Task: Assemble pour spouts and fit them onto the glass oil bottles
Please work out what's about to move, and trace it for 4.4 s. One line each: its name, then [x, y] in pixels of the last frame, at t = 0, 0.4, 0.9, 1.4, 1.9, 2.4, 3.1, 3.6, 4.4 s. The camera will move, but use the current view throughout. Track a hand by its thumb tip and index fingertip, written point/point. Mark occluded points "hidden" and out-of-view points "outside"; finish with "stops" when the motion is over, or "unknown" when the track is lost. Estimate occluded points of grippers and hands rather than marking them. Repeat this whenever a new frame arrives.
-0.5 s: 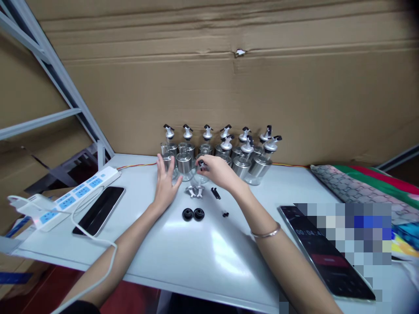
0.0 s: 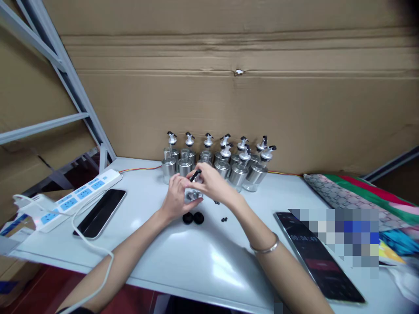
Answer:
silver pour spout body: [198, 180] [203, 201] [203, 212] [202, 215] [204, 222] [197, 211] [202, 218] stops
black spout lever: [195, 175] [204, 195] [209, 206] [208, 208] [210, 214] [220, 203] [230, 194] [233, 202] [226, 200]
small black spout cap: hidden hidden hidden hidden hidden [204, 201] [208, 208] [209, 212] [209, 213]
left hand: [198, 195]/[194, 183] [202, 203]/[205, 196] [214, 223]/[202, 216] [210, 220]/[200, 221] [209, 223]/[202, 228] [207, 215]/[199, 215] [211, 221]/[202, 220] stops
right hand: [183, 183]/[190, 180] [188, 202]/[199, 202] [199, 208]/[213, 210] [198, 213]/[212, 211] [200, 215]/[215, 215] [232, 181]/[227, 195] [231, 196]/[230, 195] [239, 202]/[228, 202] [228, 204]/[225, 204]

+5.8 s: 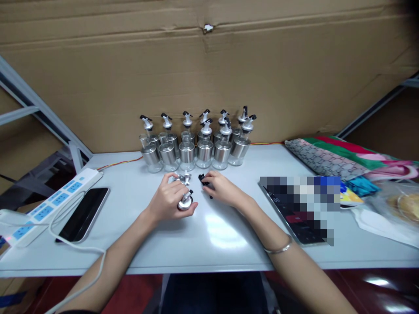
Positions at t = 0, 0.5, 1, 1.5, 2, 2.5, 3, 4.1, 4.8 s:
silver pour spout body: [185, 201] [186, 202] [186, 202] [187, 202] [187, 202] [187, 201] [185, 202] [187, 197] [187, 191]
left hand: [195, 200]/[186, 201] [196, 201]/[188, 202] [196, 200]/[187, 201] [196, 201]/[188, 201] [196, 200]/[188, 201] [195, 201]/[186, 204] [191, 204]/[184, 207] [189, 197]/[192, 196] [191, 189]/[193, 187]
right hand: [203, 187]/[200, 183] [202, 187]/[199, 184] [203, 189]/[200, 180] [203, 190]/[199, 179] [201, 193]/[197, 183] [205, 186]/[203, 186] [195, 185]/[194, 193] [193, 186]/[204, 196] [195, 190]/[193, 194]

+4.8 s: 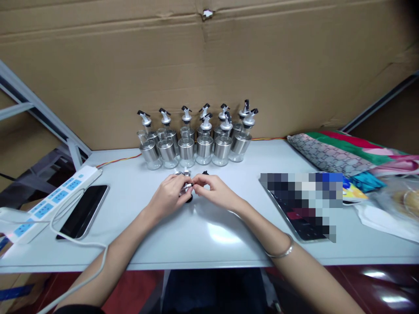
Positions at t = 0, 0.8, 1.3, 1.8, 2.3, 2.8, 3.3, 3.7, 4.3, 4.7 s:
silver pour spout body: [187, 188] [190, 191] [190, 190] [188, 189] [184, 187] [184, 188] [184, 182] [190, 179] [189, 182] [189, 185]
small black spout cap: [192, 185] [194, 189] [194, 189] [204, 190] [212, 190] hidden hidden hidden hidden hidden
left hand: [190, 186]/[193, 184] [192, 191]/[196, 191] [193, 191]/[196, 189] [194, 190]/[196, 186] [192, 186]/[194, 180] [191, 187]/[194, 176] [185, 187]/[190, 172] [192, 186]/[196, 170] [191, 187]/[195, 174] [196, 193]/[197, 175]
right hand: [194, 187]/[192, 192] [195, 194]/[193, 194] [195, 193]/[193, 193] [192, 186]/[195, 191] [212, 186]/[212, 191] [208, 195]/[208, 196] [194, 188]/[191, 187] [191, 181]/[188, 175] [191, 184]/[194, 179] [191, 180]/[191, 185]

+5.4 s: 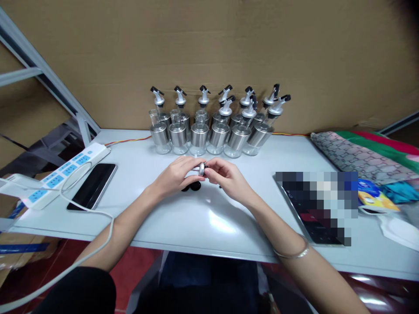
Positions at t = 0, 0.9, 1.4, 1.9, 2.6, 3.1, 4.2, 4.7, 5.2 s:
silver pour spout body: [200, 168] [197, 167] [198, 169] [198, 171] [193, 176] [191, 176] [194, 169] stops
black spout stopper: [206, 168] [204, 168] [203, 169] [205, 170] [201, 177] [198, 177] [202, 169] stops
left hand: [205, 180]/[208, 164] [203, 173]/[208, 164] [200, 175]/[205, 164] [203, 180]/[205, 166] [200, 189]/[200, 172] [196, 188]/[196, 172] [202, 181]/[200, 164] [202, 183]/[200, 165] [201, 178]/[202, 166]
right hand: [204, 170]/[204, 172] [208, 173]/[205, 178] [206, 167]/[206, 170] [203, 173]/[204, 171] [203, 180]/[201, 181] [204, 178]/[202, 186] [203, 173]/[203, 171] [204, 176]/[208, 174] [204, 171]/[206, 169]

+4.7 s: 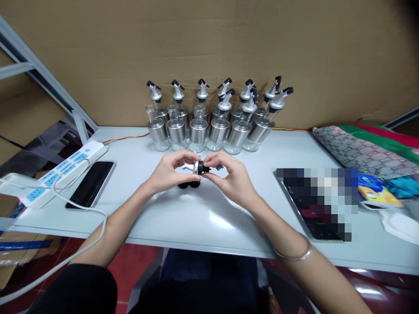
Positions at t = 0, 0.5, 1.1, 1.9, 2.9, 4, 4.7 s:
silver pour spout body: [193, 167] [193, 166] [193, 166] [191, 163] [177, 159] stops
black spout stopper: [203, 168] [201, 166] [203, 167] [200, 165] [217, 152] [202, 170] [194, 177]
left hand: [201, 180]/[199, 161] [200, 175]/[201, 163] [201, 177]/[201, 162] [198, 173]/[198, 159] [174, 161]/[176, 151] [193, 189]/[193, 170] [199, 195]/[200, 175]
right hand: [203, 172]/[207, 171] [203, 168]/[205, 166] [204, 172]/[206, 169] [203, 170]/[206, 165] [218, 158]/[218, 150] [205, 178]/[198, 171] [203, 188]/[196, 177]

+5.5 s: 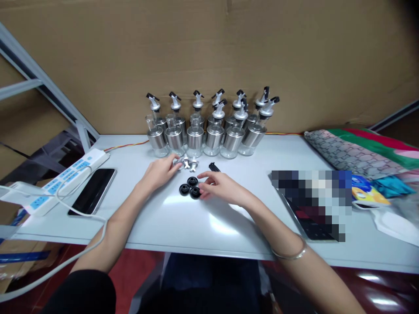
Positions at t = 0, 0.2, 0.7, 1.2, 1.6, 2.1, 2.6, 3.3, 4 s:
steel-sleeved glass oil bottle with spout: [213, 139] [213, 139] [213, 139] [213, 139] [211, 139] [213, 137] [194, 179] [193, 177] [197, 179]
left hand: [181, 164]/[180, 160] [183, 164]/[180, 168] [194, 180]/[186, 187] [192, 177]/[185, 185] [193, 176]/[184, 184] [203, 177]/[187, 148] [207, 199]/[203, 186] [189, 201]/[207, 182] [201, 203]/[208, 189]
right hand: [199, 186]/[195, 180] [199, 186]/[199, 186] [192, 201]/[188, 199] [219, 112]/[219, 95] [216, 105]/[211, 114] [220, 81]/[219, 102] [176, 110]/[193, 126] [194, 104]/[203, 116] [193, 105]/[205, 117]

